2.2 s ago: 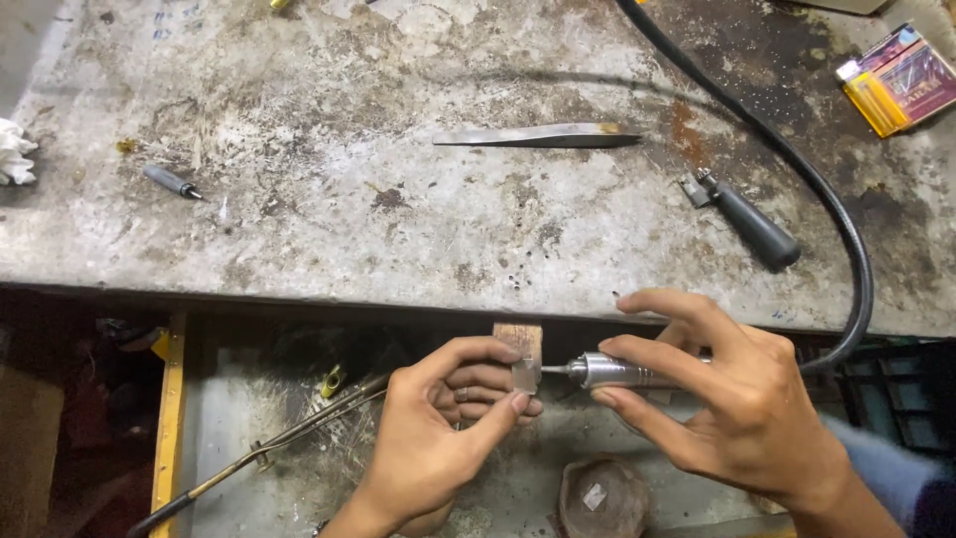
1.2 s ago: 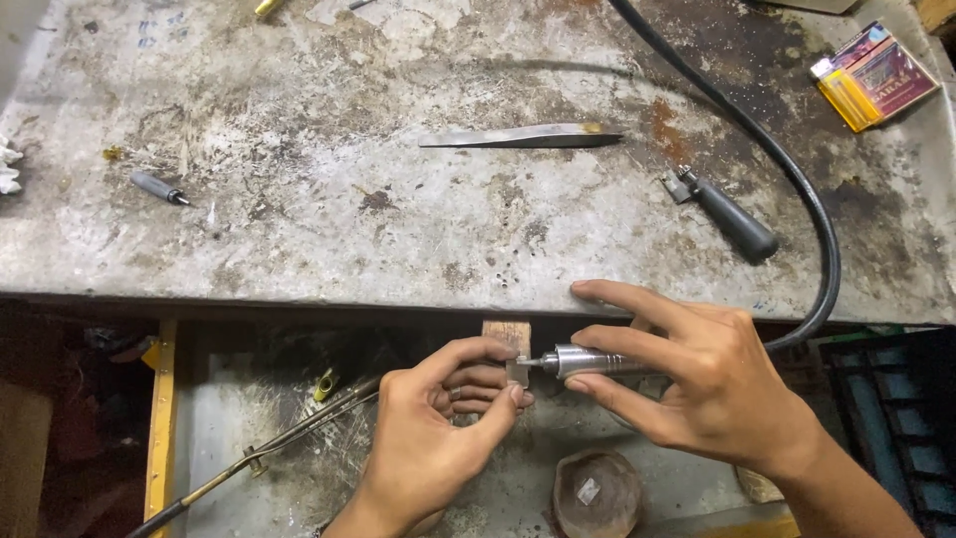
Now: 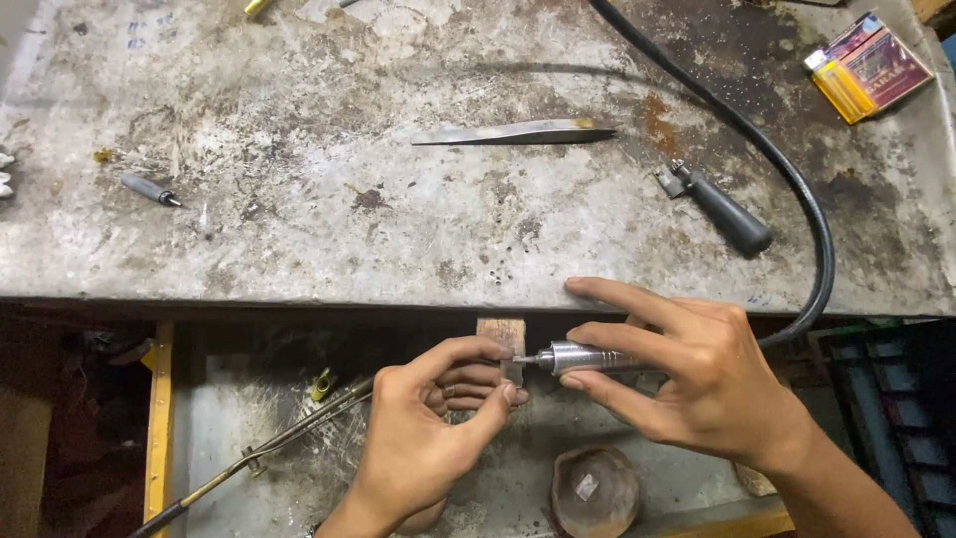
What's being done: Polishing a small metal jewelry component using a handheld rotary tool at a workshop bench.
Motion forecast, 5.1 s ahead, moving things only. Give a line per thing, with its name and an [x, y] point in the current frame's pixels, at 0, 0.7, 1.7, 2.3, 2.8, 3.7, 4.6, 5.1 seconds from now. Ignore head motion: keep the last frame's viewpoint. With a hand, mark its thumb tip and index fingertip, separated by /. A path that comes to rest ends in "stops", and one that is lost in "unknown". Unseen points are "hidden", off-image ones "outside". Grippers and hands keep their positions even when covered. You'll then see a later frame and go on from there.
silver rotary tool handpiece with black cable: [597, 357] [607, 349] [593, 359] [593, 362] [593, 364] [592, 364] [585, 372] [587, 374]
right hand: [565, 382]/[577, 342] [581, 371]/[585, 333] [562, 383]/[574, 343] [563, 386]/[572, 346] [564, 390]/[573, 349] [560, 391]/[568, 348] [555, 398]/[565, 357] [558, 399]/[567, 359]

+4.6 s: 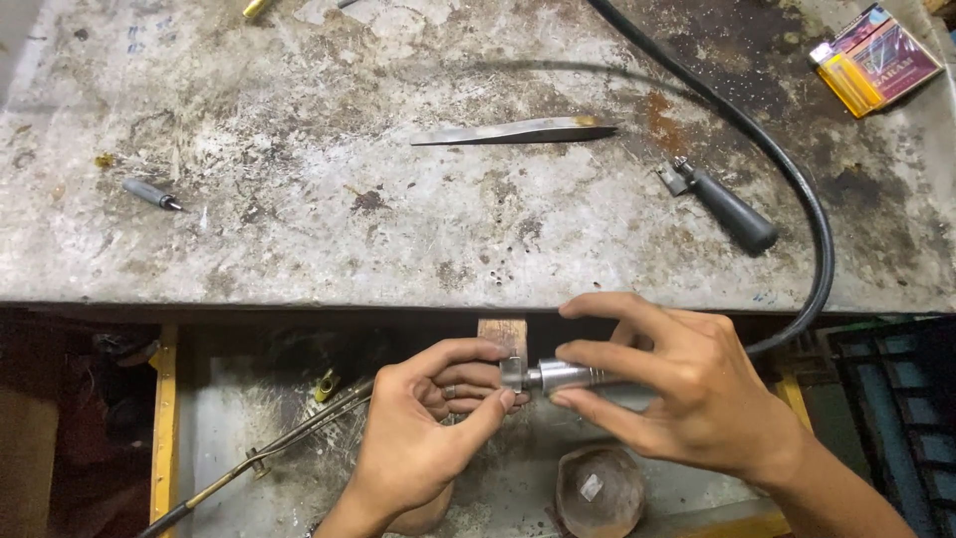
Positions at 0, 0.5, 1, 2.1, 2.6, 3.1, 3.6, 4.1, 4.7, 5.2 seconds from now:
silver rotary tool handpiece with black cable: [586, 374] [588, 375] [595, 375] [599, 376] [598, 380] [599, 380] [605, 375] [600, 381] [605, 363] [604, 361]
right hand: [556, 399]/[566, 358] [559, 401]/[567, 360] [566, 401]/[572, 360] [569, 399]/[578, 361] [570, 404]/[578, 366] [570, 405]/[578, 367] [578, 402]/[584, 361] [575, 406]/[579, 366] [577, 386]/[583, 346] [578, 384]/[585, 343]

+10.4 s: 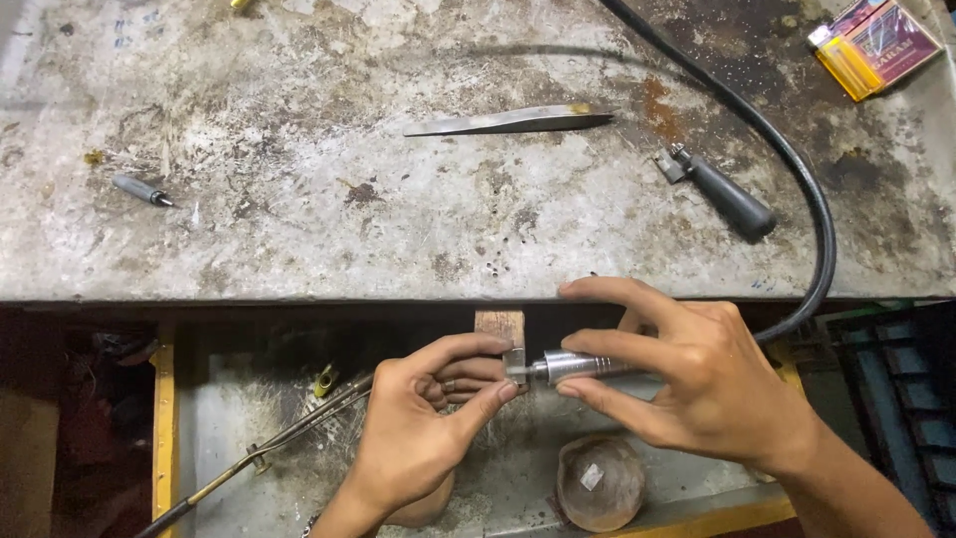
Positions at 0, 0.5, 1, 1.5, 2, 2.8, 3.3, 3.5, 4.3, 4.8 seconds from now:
silver rotary tool handpiece with black cable: [592, 365] [589, 367] [589, 358] [588, 359] [595, 360] [596, 359] [588, 359] [588, 361] [627, 362] [628, 366]
left hand: [520, 388]/[511, 348] [517, 391]/[508, 348] [519, 390]/[510, 349] [519, 392]/[509, 350] [517, 392]/[507, 347] [517, 391]/[508, 348] [515, 393]/[508, 349] [515, 394]/[507, 351] [495, 386]/[509, 379] [488, 366]/[508, 383]
right hand: [565, 390]/[573, 349] [566, 396]/[571, 355] [561, 384]/[569, 343] [559, 385]/[567, 344] [567, 385]/[575, 341] [567, 382]/[576, 344] [560, 382]/[568, 345] [557, 385]/[568, 348] [597, 384]/[606, 340] [595, 389]/[607, 346]

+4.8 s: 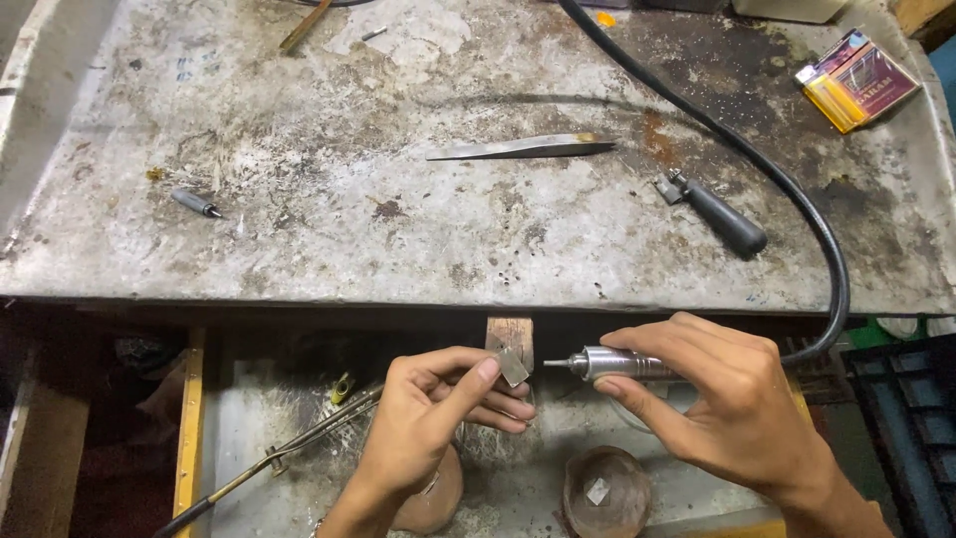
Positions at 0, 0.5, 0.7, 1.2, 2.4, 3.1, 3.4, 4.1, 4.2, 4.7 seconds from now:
small rectangular metal jewelry piece: [511, 365] [509, 365] [511, 368] [521, 410] [524, 380] [513, 353] stops
silver rotary tool handpiece with black cable: [629, 365] [636, 368] [638, 370] [648, 395] [658, 375] [602, 350] [598, 354] [597, 341] [596, 347] [593, 350]
left hand: [500, 365]/[518, 383] [499, 365]/[510, 360] [508, 378]/[512, 364] [509, 436]/[518, 405] [527, 387]/[522, 368] [514, 362]/[509, 339] stops
right hand: [599, 386]/[609, 346] [607, 386]/[614, 348] [607, 392]/[618, 352] [621, 416]/[630, 379] [621, 391]/[637, 355] [567, 369]/[579, 334] [563, 372]/[579, 341] [562, 355]/[575, 326] [560, 364]/[574, 328] [557, 364]/[571, 331]

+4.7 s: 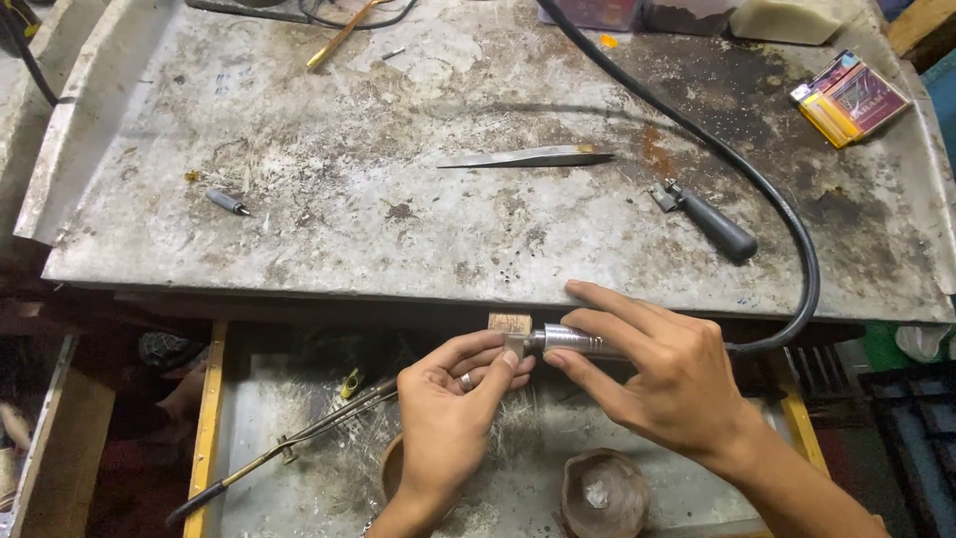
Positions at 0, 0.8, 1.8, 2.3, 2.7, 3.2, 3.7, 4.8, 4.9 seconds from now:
silver rotary tool handpiece with black cable: [587, 342] [586, 345] [609, 339] [603, 350] [603, 348] [597, 350] [596, 351] [589, 355] [590, 362]
left hand: [513, 352]/[511, 337] [517, 352]/[512, 337] [497, 346]/[508, 327] [521, 377]/[511, 317] [526, 377]/[520, 330] [522, 377]/[516, 333] stops
right hand: [553, 355]/[567, 324] [551, 359]/[567, 330] [574, 353]/[589, 322] [569, 363]/[584, 331] [571, 363]/[586, 330] [565, 365]/[581, 334] [565, 370]/[579, 336] [559, 380]/[572, 344] [563, 386]/[571, 349]

